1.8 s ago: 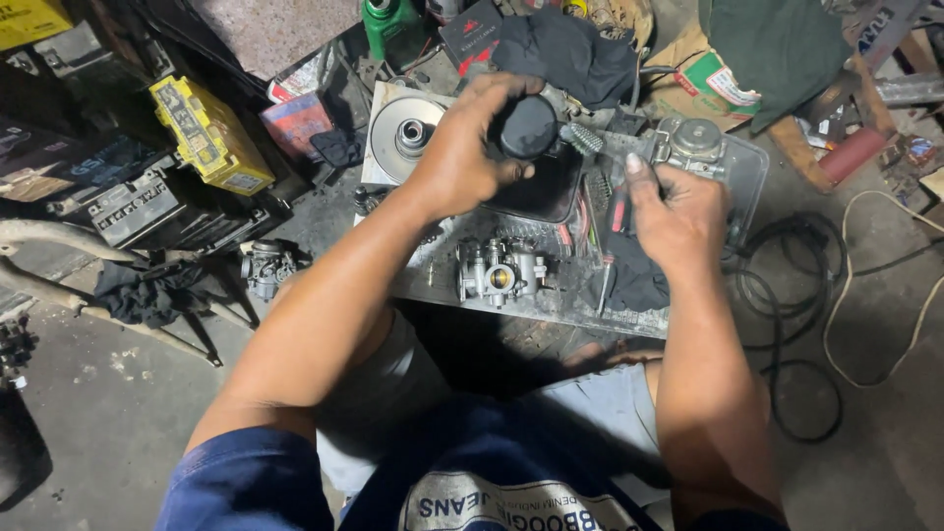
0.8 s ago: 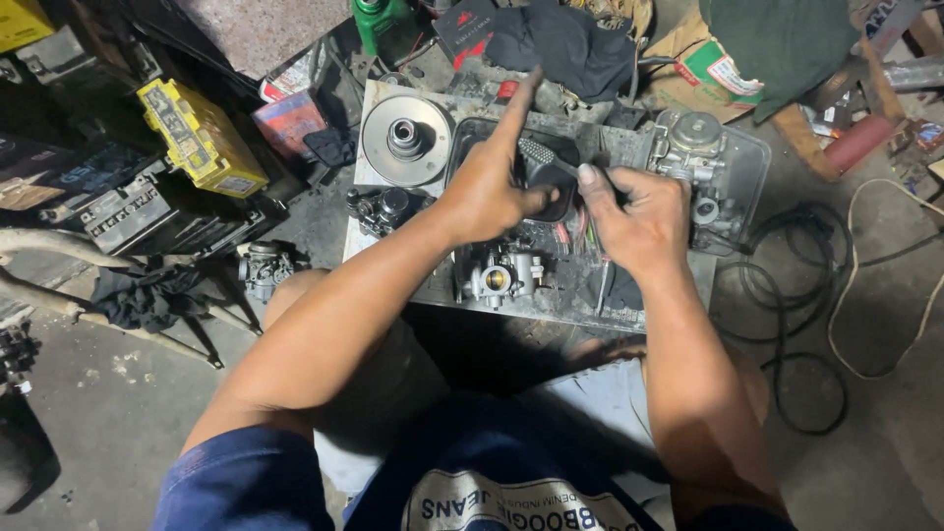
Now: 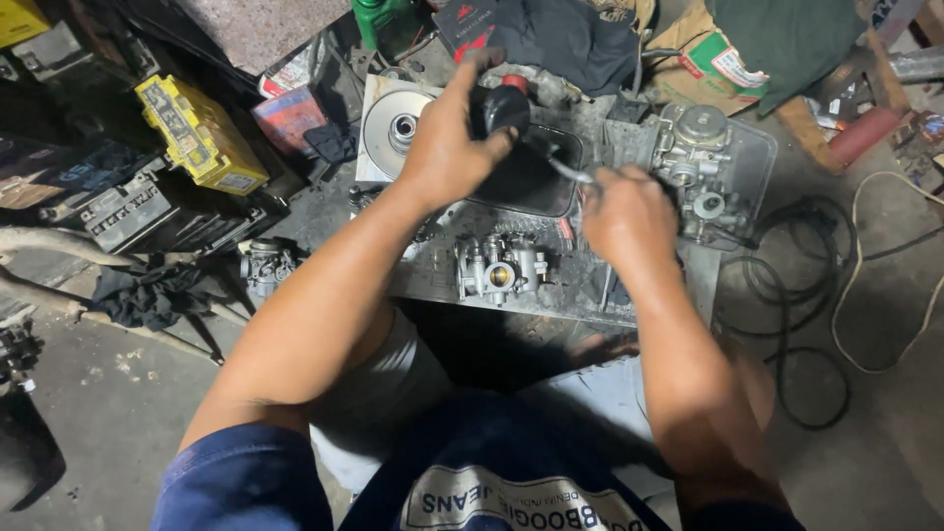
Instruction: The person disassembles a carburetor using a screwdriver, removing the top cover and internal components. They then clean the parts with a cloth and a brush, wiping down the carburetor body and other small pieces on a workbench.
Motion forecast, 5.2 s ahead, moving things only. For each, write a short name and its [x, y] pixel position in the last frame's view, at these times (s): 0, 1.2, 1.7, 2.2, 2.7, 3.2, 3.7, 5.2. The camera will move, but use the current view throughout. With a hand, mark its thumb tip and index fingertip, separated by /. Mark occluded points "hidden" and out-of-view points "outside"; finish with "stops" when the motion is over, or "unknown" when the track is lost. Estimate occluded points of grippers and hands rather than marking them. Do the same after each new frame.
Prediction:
round black carburetor cover: [504, 112] [650, 224] [667, 235] [640, 219] [643, 213] [646, 206] [649, 199] hidden
dark gray cloth: [621, 286] [696, 266] [866, 226] [810, 216] [756, 195] [709, 187] [713, 190] [722, 248]
clear toothbrush: [568, 171] [543, 169] stops
left hand: [501, 143]/[495, 54] [651, 245]/[657, 199] [660, 258]/[668, 203] [623, 235]/[638, 193] [597, 200]/[613, 199] [623, 208]/[639, 198] [643, 223]/[657, 198] [639, 221]/[629, 195]
right hand: [598, 197]/[601, 188] [679, 269]/[701, 255] [732, 231]/[747, 226] [679, 241]/[668, 230] [620, 201]/[651, 163] [648, 181]/[639, 153] [701, 157]/[661, 163] [673, 173]/[662, 163]

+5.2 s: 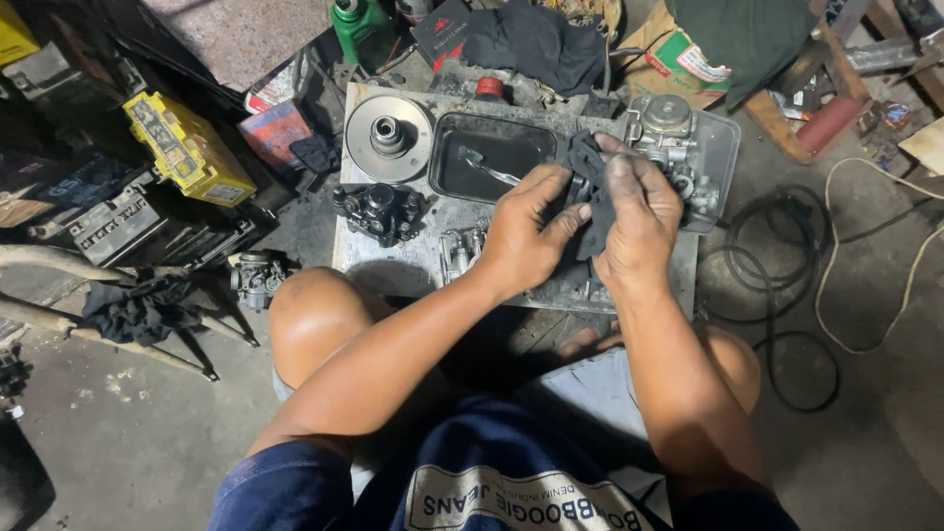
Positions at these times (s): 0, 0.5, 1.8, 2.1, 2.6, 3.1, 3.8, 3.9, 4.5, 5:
round black carburetor cover: hidden hidden [633, 198] [628, 197] [597, 198] [627, 180] [585, 188] [589, 187] [608, 184] [599, 202]
dark gray cloth: [588, 192] [580, 190] [631, 211] [639, 206] [601, 193] [621, 195] [597, 194] [592, 193] [622, 189] [596, 196]
left hand: [589, 211]/[578, 186] [588, 215]/[583, 178] [586, 227]/[597, 215] [622, 230]/[609, 174] [599, 215]/[598, 187] [602, 214]/[604, 190] [590, 206]/[589, 183] [589, 209]/[593, 188] [584, 217]/[591, 195] [590, 223]/[594, 200]
right hand: [616, 163]/[606, 155] [589, 184]/[599, 150] [662, 181]/[673, 142] [657, 180]/[679, 143] [621, 172]/[628, 147] [686, 148]/[676, 145] [584, 186]/[623, 133] [598, 178]/[623, 134] [683, 144]/[642, 114] [622, 161]/[601, 132]

